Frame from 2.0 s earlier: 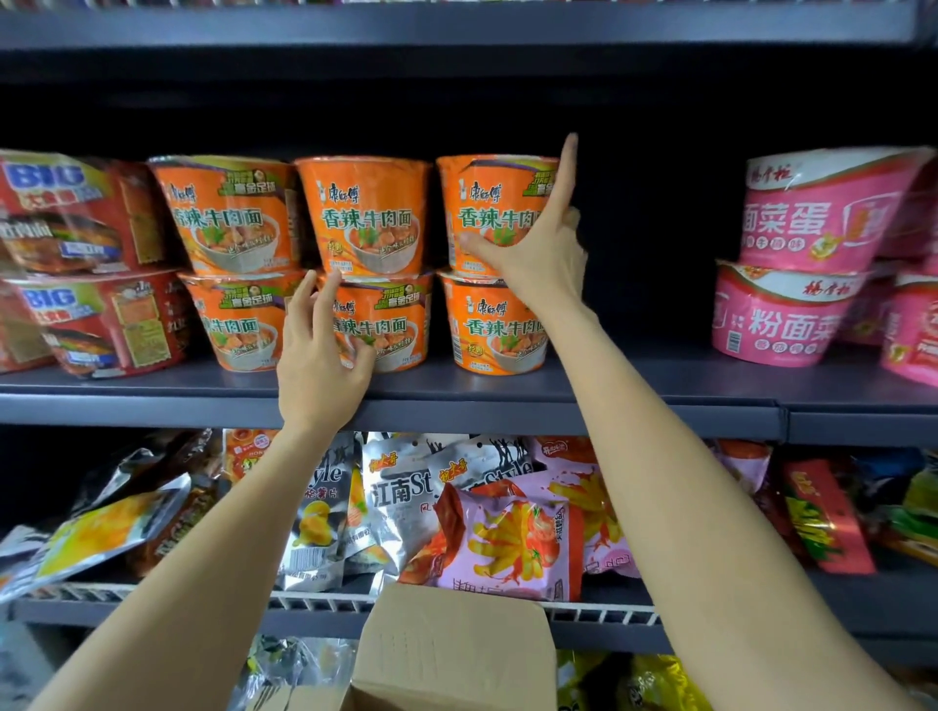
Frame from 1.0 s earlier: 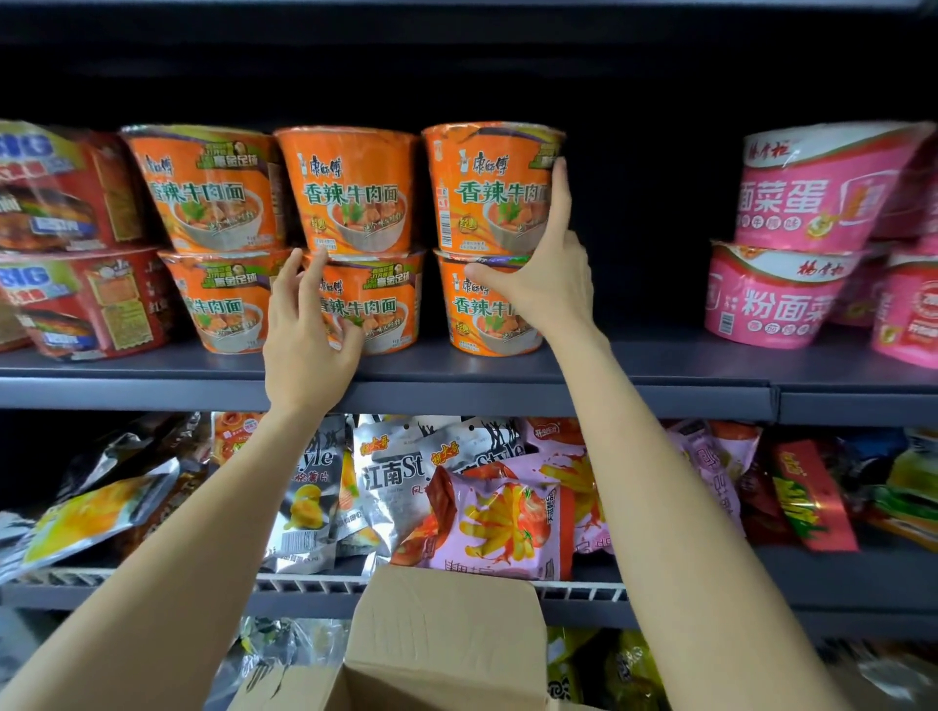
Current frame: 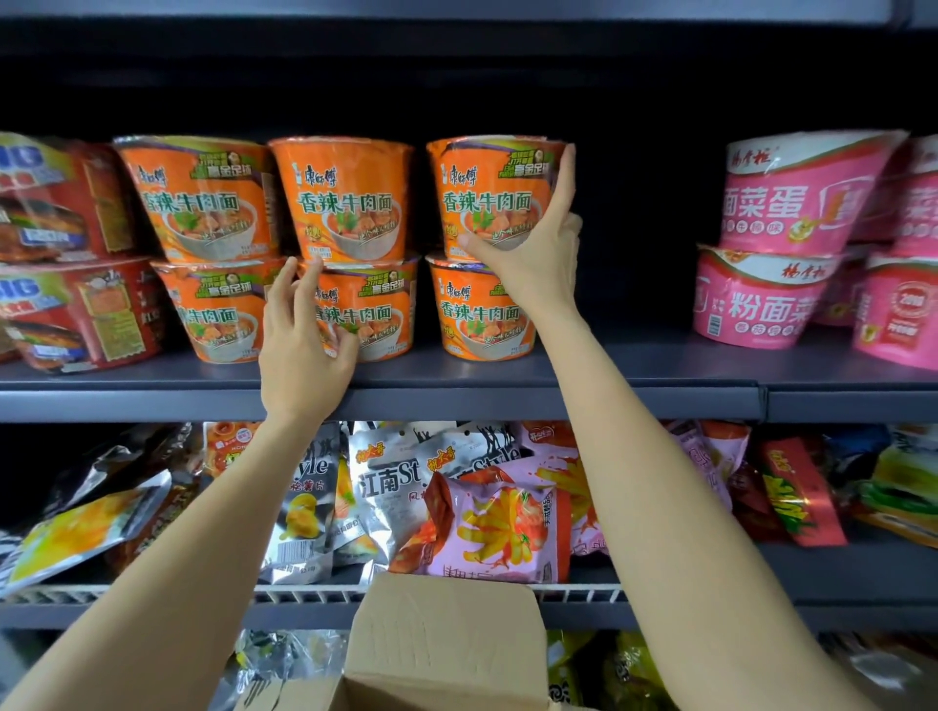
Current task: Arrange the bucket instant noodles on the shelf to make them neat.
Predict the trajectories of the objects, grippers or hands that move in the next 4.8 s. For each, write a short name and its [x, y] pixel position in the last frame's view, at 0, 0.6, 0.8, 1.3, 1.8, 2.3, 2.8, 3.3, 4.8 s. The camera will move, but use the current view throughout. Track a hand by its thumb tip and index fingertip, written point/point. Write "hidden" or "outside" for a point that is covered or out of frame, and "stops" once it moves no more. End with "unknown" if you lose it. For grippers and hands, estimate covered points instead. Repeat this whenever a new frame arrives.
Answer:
pink noodle bucket: [803, 192] [803, 192] [803, 192] [817, 195] [784, 196] [753, 197] [757, 194] [753, 193] [773, 199]
pink noodle bucket: [759, 296] [759, 296] [759, 296] [764, 301] [742, 293] [723, 286] [729, 285] [728, 284] [742, 286]
pink noodle bucket: [900, 311] [900, 311] [900, 311] [900, 311] [900, 311] [900, 311] [900, 311] [900, 311] outside
left hand: [343, 325]/[316, 259] [390, 338]/[397, 305] [580, 372]/[579, 351] [769, 277]/[717, 212] [728, 283]/[694, 234] [703, 305]/[706, 238] [701, 296]/[715, 232] [703, 289]/[700, 229] [746, 267]/[747, 247]
right hand: [465, 235]/[570, 158] [531, 343]/[533, 302] [663, 350]/[646, 338] [763, 285]/[846, 228] [751, 284]/[793, 242] [741, 272]/[780, 241] [688, 216]/[820, 166] [745, 211]/[799, 177] [900, 246]/[929, 217]

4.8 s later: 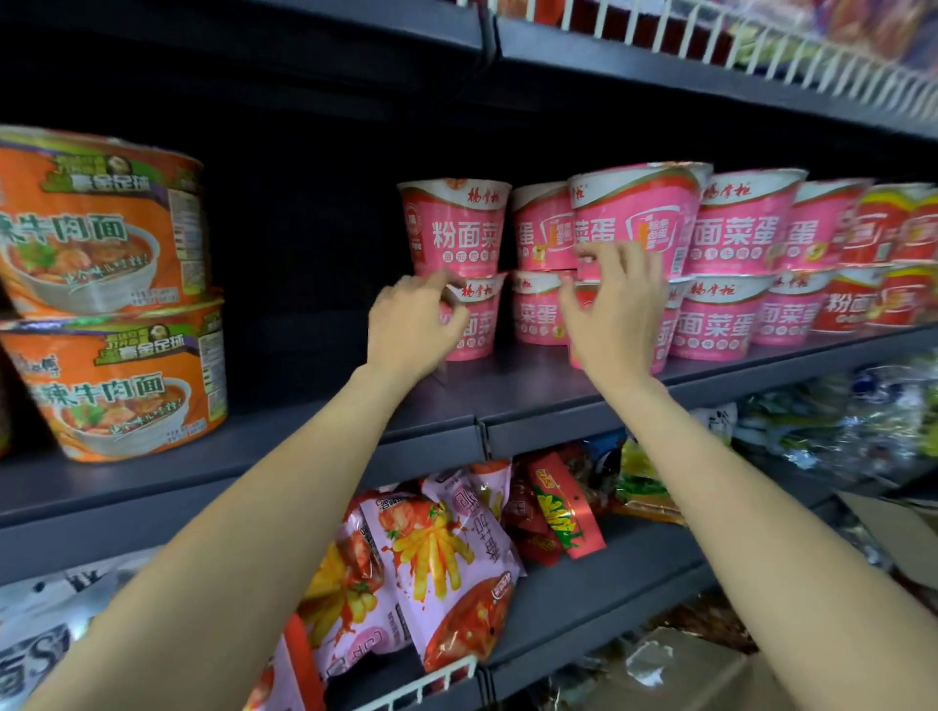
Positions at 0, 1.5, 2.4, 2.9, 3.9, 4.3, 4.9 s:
pink noodle bucket: [465, 315] [423, 307] stops
pink noodle bucket: [638, 220] [532, 219] [518, 219] [516, 217] [513, 211] [504, 227] [504, 227]
pink noodle bucket: [627, 325] [515, 339] [512, 342] [510, 342] [513, 337] [512, 342] [505, 353]
left hand: [458, 297]/[459, 276] [536, 357]/[446, 273] [535, 352]/[451, 281] [529, 355]/[448, 280] [495, 371]/[466, 318] [499, 415]/[472, 383] [492, 407]/[487, 389]
right hand: [569, 268]/[583, 241] [526, 273]/[600, 222] [481, 260]/[602, 189] [494, 266]/[605, 198] [515, 380]/[571, 311] [519, 392]/[564, 329] [552, 419]/[552, 361]

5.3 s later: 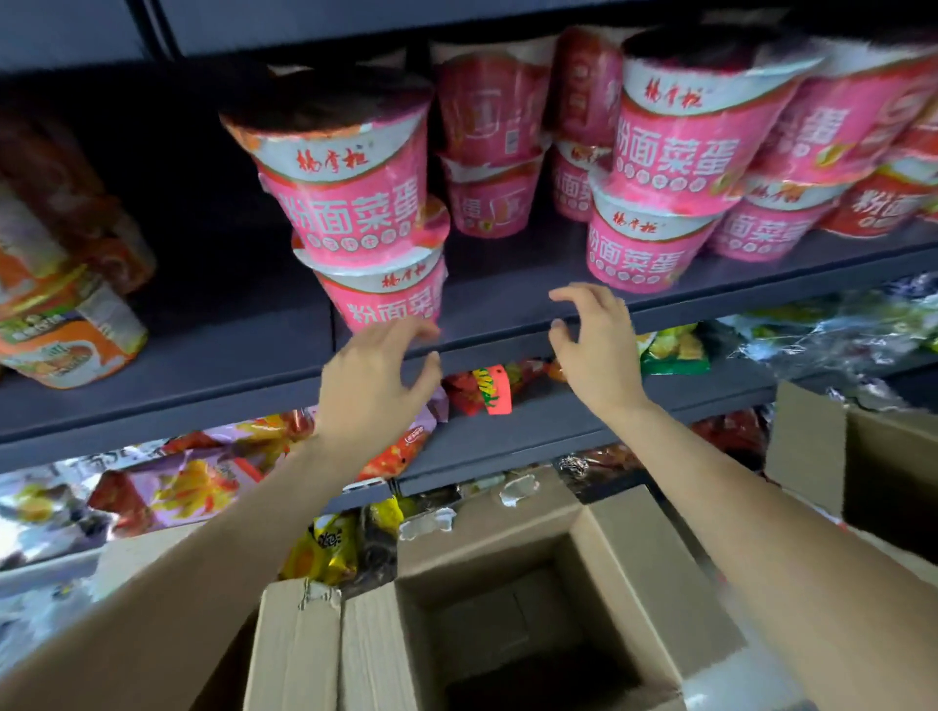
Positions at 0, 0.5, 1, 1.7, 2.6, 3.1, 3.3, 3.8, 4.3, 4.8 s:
pink noodle bucket: [494, 100] [494, 100] [494, 100] [499, 104] [525, 135] [526, 132] [527, 142] [515, 138] [514, 140] [524, 136]
pink noodle bucket: [491, 194] [491, 194] [506, 197] [490, 194] [521, 231] [509, 227] [513, 242] stops
left hand: [432, 352]/[432, 332] [525, 260]/[512, 217] [497, 261]/[476, 214] [485, 283]/[462, 225] [532, 272]/[491, 218] [537, 232]/[445, 205] [540, 254]/[448, 223] [543, 258]/[455, 218] [540, 258]/[452, 220] [532, 254]/[447, 219]
right hand: [560, 322]/[554, 293] [557, 299]/[564, 295] [521, 237]/[531, 175] [465, 192]/[514, 147] [536, 232]/[519, 185] [547, 206]/[525, 146] [548, 201]/[543, 155] [545, 166]/[533, 105] [510, 159]/[505, 63] [551, 168]/[543, 106]

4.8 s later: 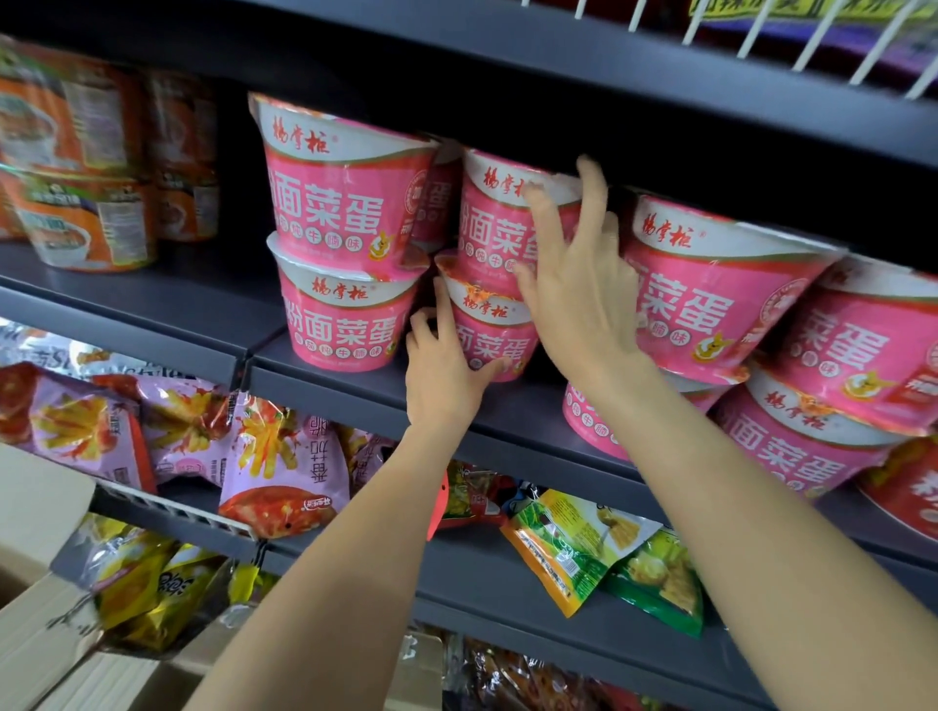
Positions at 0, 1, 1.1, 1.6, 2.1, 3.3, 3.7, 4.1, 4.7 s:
pink noodle bucket: [522, 223] [527, 212] [524, 213] [550, 215] hidden hidden hidden hidden hidden
pink noodle bucket: [491, 325] [496, 299] [494, 297] [522, 304] hidden hidden hidden hidden hidden
pink noodle bucket: [715, 290] [715, 290] [715, 290] [715, 290] [545, 252] [521, 236] stops
pink noodle bucket: [630, 408] [630, 408] [630, 408] [639, 396] [501, 368] [480, 350] stops
pink noodle bucket: [613, 336] [613, 336] [613, 336] [613, 336] [613, 336] [613, 336] [613, 336] [613, 336] [593, 329]
left hand: [504, 354]/[432, 276] [431, 402]/[418, 368] [429, 400]/[420, 364] [634, 407]/[551, 317] [516, 390]/[440, 307] [454, 361]/[423, 295] [475, 262]/[450, 222] [473, 328]/[451, 256] [586, 448]/[567, 400]
right hand: [539, 264]/[543, 198] [506, 322]/[503, 269] [489, 333]/[487, 271] [666, 409]/[767, 328] [537, 357]/[606, 281] [488, 287]/[586, 233] [496, 276]/[589, 224] [557, 344]/[599, 271] [658, 353]/[644, 312]

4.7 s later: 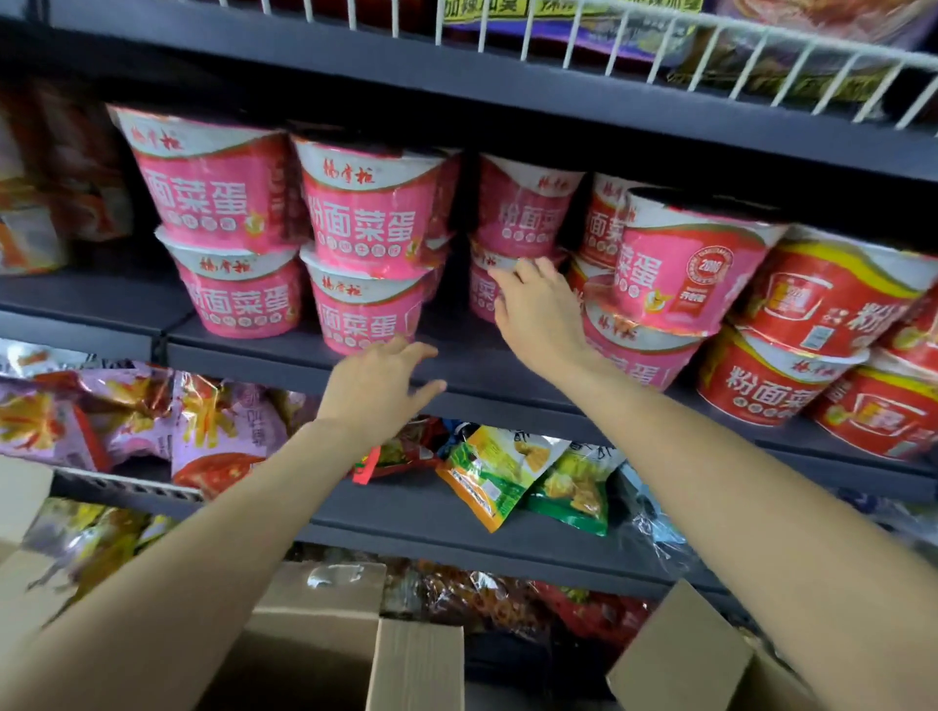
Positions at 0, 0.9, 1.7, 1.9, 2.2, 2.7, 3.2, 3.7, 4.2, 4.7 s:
pink noodle bucket: [525, 205] [519, 204] [518, 201] [517, 202] [522, 198] [521, 201] [523, 200] [523, 202] [525, 203] [543, 212]
pink noodle bucket: [503, 284] [500, 295] [496, 283] [510, 288] [510, 284] [511, 284] [509, 285] [507, 284] [505, 283] [524, 284]
left hand: [444, 374]/[434, 340] [441, 381]/[428, 383] [468, 330]/[481, 298] [509, 263]/[489, 218] [498, 269]/[491, 211] [505, 254]/[492, 221] [491, 288]/[488, 222] [488, 284]/[481, 216] [485, 291]/[491, 231] [621, 334]/[573, 280]
right hand: [505, 294]/[495, 261] [510, 287]/[512, 263] [513, 255]/[538, 219] [512, 255]/[555, 215] [513, 281]/[550, 226] [498, 260]/[552, 216] [515, 270]/[561, 222] [524, 279]/[539, 236] [516, 296]/[536, 233] [694, 362]/[693, 340]

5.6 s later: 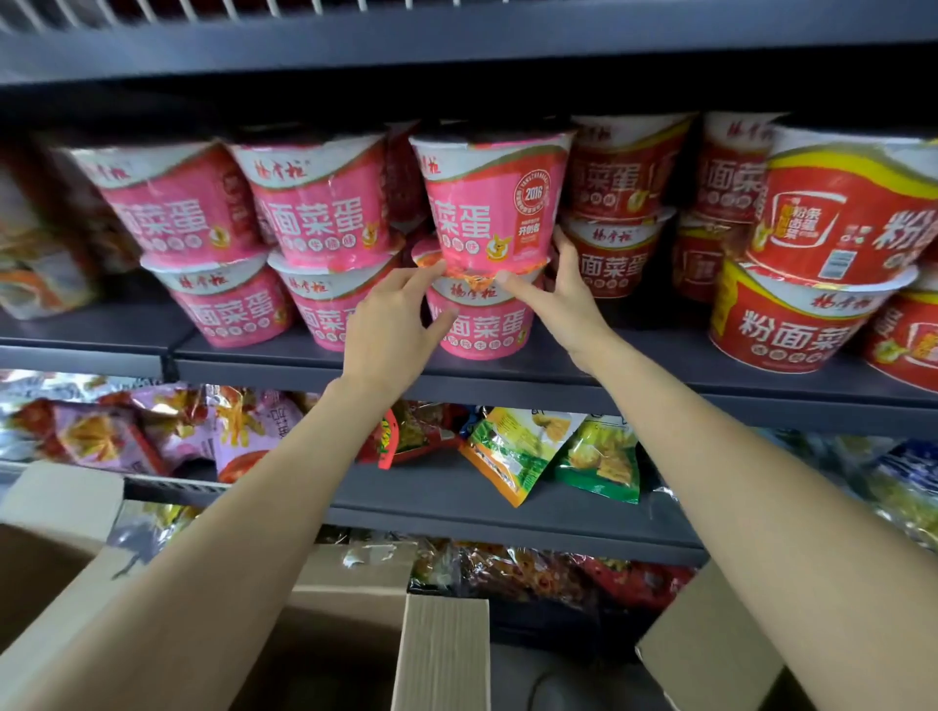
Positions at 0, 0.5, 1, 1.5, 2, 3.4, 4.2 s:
pink noodle bucket: [491, 202] [478, 200] [467, 200] [474, 200] [465, 202] stops
pink noodle bucket: [481, 308] [474, 309] [474, 309] [477, 310] [470, 310] [459, 307] [459, 307]
red noodle bucket: [611, 255] [611, 255] [611, 255] [611, 255] [611, 255] [589, 256] [596, 259]
left hand: [450, 301]/[437, 254] [457, 257]/[412, 202] [440, 274]/[421, 208] [448, 284]/[433, 223] [442, 308]/[424, 251] [579, 307]/[594, 263] [632, 218]/[605, 184]
right hand: [496, 276]/[544, 226] [485, 246]/[542, 185] [497, 255]/[527, 185] [488, 263]/[543, 182] [503, 303]/[526, 228] [630, 250]/[629, 191] [614, 219]/[647, 173]

